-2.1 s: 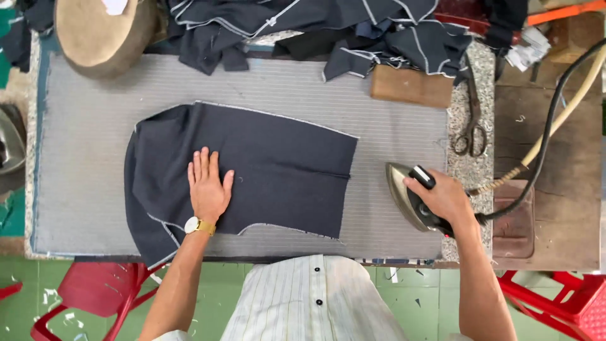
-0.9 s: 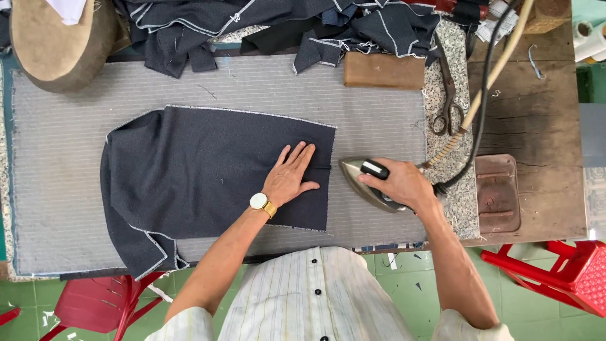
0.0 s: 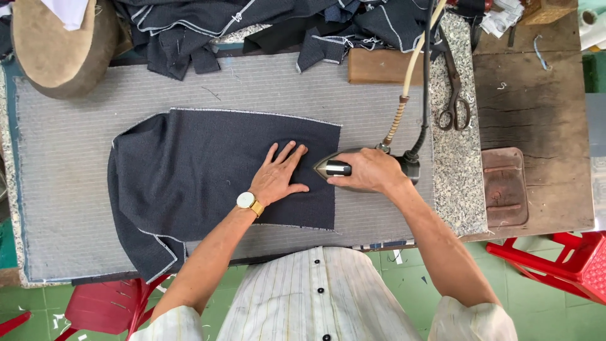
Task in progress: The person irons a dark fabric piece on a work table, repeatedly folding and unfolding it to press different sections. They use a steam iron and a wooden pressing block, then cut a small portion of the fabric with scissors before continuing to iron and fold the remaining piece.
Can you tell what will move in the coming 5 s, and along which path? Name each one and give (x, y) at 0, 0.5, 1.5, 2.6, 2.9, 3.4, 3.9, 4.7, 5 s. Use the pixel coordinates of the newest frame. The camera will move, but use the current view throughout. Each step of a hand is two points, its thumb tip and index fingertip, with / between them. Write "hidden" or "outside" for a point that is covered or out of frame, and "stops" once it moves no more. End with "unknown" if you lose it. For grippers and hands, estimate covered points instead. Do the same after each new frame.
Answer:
steam iron with black handle: (362, 170) (335, 168) (354, 167) (398, 170) (414, 174) (409, 171) (367, 174) (361, 160) (344, 161)
light brown wooden pressing block: (386, 66) (386, 66) (386, 66) (386, 70) (370, 88) (252, 81) stops
left hand: (311, 190)/(303, 145) (276, 172)/(262, 137) (306, 187)/(297, 143) (370, 90)/(374, 59) (359, 111)/(356, 73) (239, 118)/(231, 94) (272, 173)/(261, 149) (306, 183)/(298, 143) (306, 189)/(298, 142)
right hand: (331, 181)/(333, 165) (301, 182)/(311, 173) (318, 179)/(327, 168) (367, 173)/(378, 169) (386, 167)/(395, 160) (385, 164)/(397, 156) (345, 176)/(353, 158) (335, 173)/(343, 158) (317, 180)/(326, 165)

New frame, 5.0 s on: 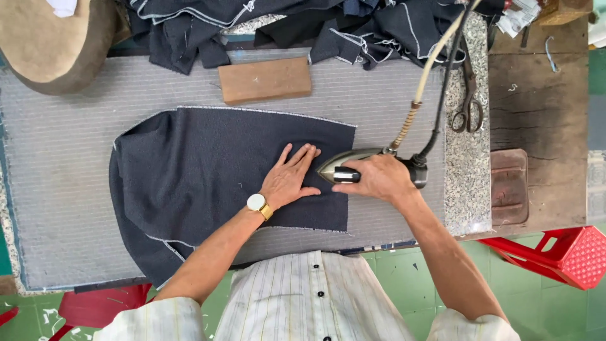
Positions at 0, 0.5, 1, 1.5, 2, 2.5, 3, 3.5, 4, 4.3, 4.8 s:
steam iron with black handle: (367, 170) (334, 173) (335, 172) (398, 186) (498, 205) (514, 178) (533, 180) (529, 183) stops
dark fabric piece with white-stitched edges: (230, 175) (230, 175) (230, 175) (230, 175) (230, 175) (230, 175) (230, 175) (230, 175) (230, 175) (241, 180) (193, 135)
light brown wooden pressing block: (265, 81) (265, 81) (265, 79) (309, 172) (318, 171) (328, 172) (405, 94) stops
left hand: (323, 195)/(315, 146) (276, 117)/(255, 77) (276, 107)/(265, 62) (314, 192)/(316, 155) (325, 191)/(328, 157) (340, 188)/(342, 153) (464, 174)/(457, 165) (453, 222)/(432, 199) (355, 226)/(348, 211) (147, 136)/(125, 124) (31, 113)/(21, 114)
right hand: (338, 188)/(345, 171) (304, 193)/(312, 177) (308, 193)/(318, 181) (378, 194)/(389, 192) (509, 183)/(523, 195) (543, 149)/(548, 183) (581, 151)/(568, 145) (517, 130)/(511, 102) (421, 105)/(404, 94) (343, 137)/(346, 119) (356, 104)/(356, 97)

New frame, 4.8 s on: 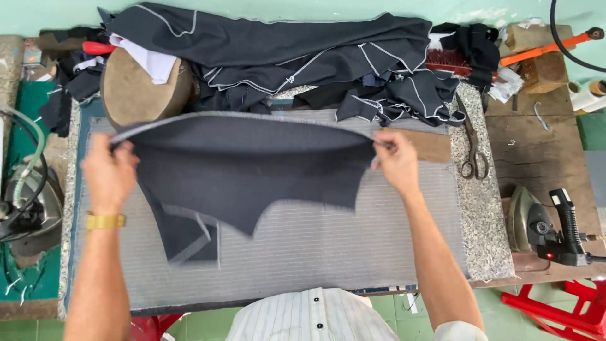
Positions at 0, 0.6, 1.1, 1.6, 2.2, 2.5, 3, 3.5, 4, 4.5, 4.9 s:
dark fabric piece with white-stitched edges: (244, 169) (241, 187) (235, 200) stops
oval tan pressing cushion: (146, 87) (146, 87) (146, 87) (146, 87) (146, 87) (146, 87) (146, 87) (146, 87) (146, 87) (146, 90) (68, 94)
left hand: (125, 149)/(120, 149) (129, 231)/(135, 216) (263, 233)/(256, 215) (278, 270)/(273, 246) (328, 189)/(319, 168) (349, 191)/(350, 165) (335, 203)/(334, 179) (331, 218)/(328, 191) (236, 169)/(223, 157) (127, 110)/(141, 117) (64, 110)/(28, 113)
right hand: (376, 147)/(375, 142) (358, 219)/(350, 215) (325, 237)/(320, 224) (331, 261)/(326, 243) (309, 245)/(310, 224) (310, 254)/(308, 228) (330, 228)/(336, 204) (329, 231)/(336, 205) (339, 230)/(345, 206) (350, 228)/(354, 209) (383, 236)/(381, 223)

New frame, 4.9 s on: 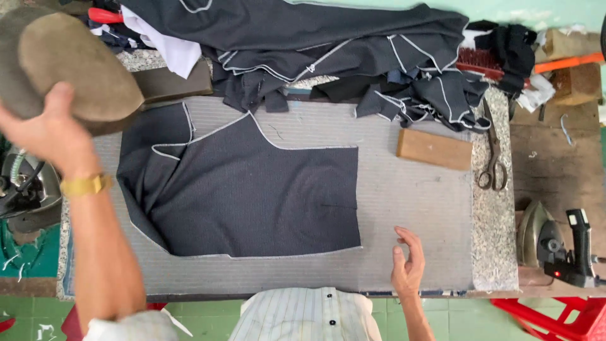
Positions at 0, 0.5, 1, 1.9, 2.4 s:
dark fabric piece with white-stitched edges: (241, 191) (241, 191) (242, 189) (256, 198) (255, 200)
oval tan pressing cushion: (71, 68) (347, 212) (449, 285) (359, 221) (367, 223)
left hand: (67, 87)/(26, 88) (318, 221)/(308, 201) (351, 253)/(346, 244) (349, 265)/(348, 251) (341, 254)/(337, 224)
right hand: (397, 245)/(395, 231) (434, 227)/(404, 204) (501, 288)/(489, 279) (380, 197)/(384, 187) (369, 211)/(377, 196)

